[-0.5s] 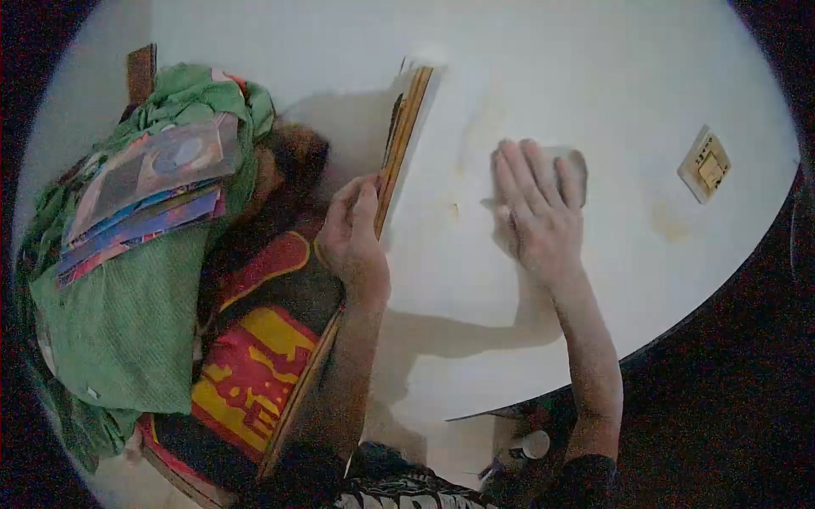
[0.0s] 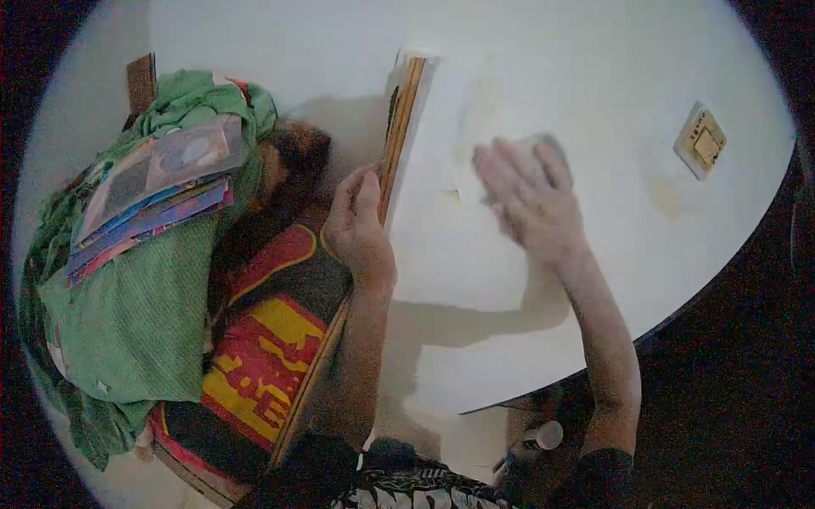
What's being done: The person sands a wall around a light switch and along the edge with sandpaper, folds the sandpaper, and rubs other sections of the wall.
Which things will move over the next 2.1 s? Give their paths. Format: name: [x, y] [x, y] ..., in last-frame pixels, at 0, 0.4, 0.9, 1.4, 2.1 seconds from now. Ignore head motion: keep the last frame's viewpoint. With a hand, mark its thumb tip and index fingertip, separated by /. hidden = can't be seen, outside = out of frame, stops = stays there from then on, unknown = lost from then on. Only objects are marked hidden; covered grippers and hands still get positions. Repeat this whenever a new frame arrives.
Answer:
folded gray sandpaper: [525, 168] [467, 197] [461, 156] [424, 237] [425, 243]
right hand: [497, 203]/[482, 159] [446, 230]/[427, 200] [463, 198]/[440, 172] [434, 264]/[419, 256] [420, 275]/[403, 254]

